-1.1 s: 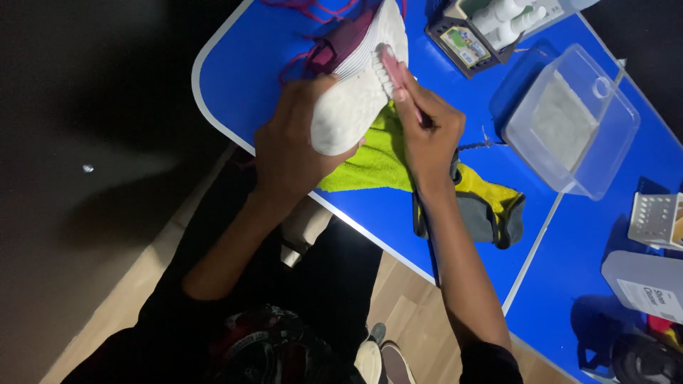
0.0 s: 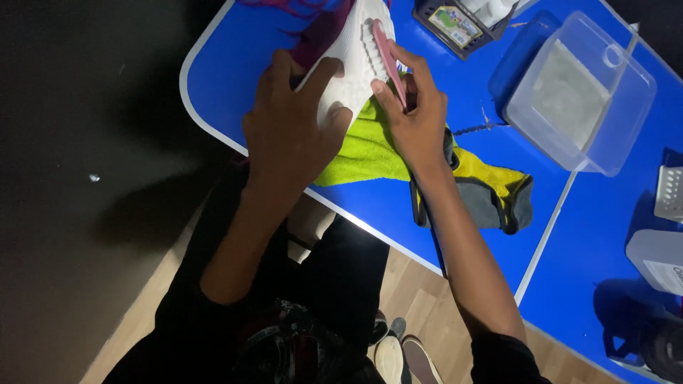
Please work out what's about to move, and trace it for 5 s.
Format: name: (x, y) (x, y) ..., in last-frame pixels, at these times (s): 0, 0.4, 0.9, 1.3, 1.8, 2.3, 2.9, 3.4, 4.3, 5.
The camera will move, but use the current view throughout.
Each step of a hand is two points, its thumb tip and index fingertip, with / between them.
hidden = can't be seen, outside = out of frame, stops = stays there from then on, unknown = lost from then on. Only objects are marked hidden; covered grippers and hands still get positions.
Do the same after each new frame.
purple sneaker with white sole: (341, 62) (340, 64) (342, 65) (342, 66) (344, 71) (344, 74) (343, 69) (348, 73) (336, 78) (333, 81)
pink scrub brush: (386, 62) (384, 66) (381, 69) (382, 69) (359, 102) (388, 79) (362, 109) (415, 83) (374, 134) (402, 97)
left hand: (334, 111)/(332, 69) (336, 107)/(333, 70) (335, 111)/(332, 81) (336, 108)/(329, 84) (311, 75)/(314, 75) (297, 69)/(314, 76) (300, 71)/(313, 75) (323, 135)/(338, 83) (317, 132)/(330, 119) (324, 92)/(291, 72)
right hand: (374, 83)/(387, 45) (371, 88)/(383, 50) (367, 91)/(380, 53) (367, 91)/(379, 54) (368, 109)/(353, 85) (386, 88)/(383, 69) (361, 112)/(355, 95) (408, 75)/(406, 89) (370, 115)/(393, 125) (402, 80)/(419, 103)

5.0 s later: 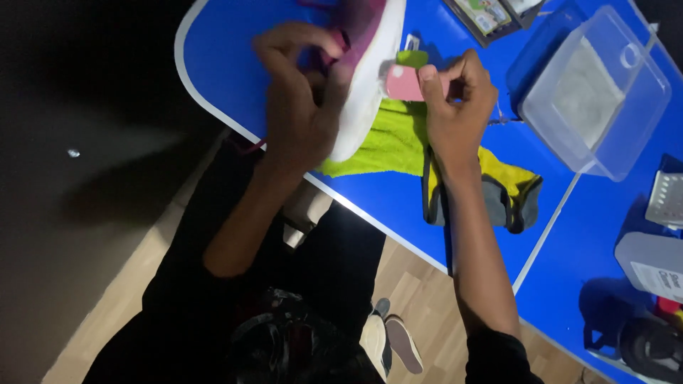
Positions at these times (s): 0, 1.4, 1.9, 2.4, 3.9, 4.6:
purple sneaker with white sole: (357, 62) (357, 67) (377, 69) (370, 63) (377, 65) (379, 71)
pink scrub brush: (425, 83) (424, 81) (446, 62) (439, 68) (419, 87) (402, 105)
left hand: (347, 75)/(309, 47) (371, 93)/(314, 33) (376, 82)/(366, 69) (369, 66)/(359, 74) (363, 66)/(350, 78) (365, 64)/(357, 71)
right hand: (429, 66)/(441, 92) (455, 60)/(455, 36) (467, 56)/(473, 37) (464, 53)/(460, 43) (431, 64)/(432, 76) (406, 82)/(410, 88)

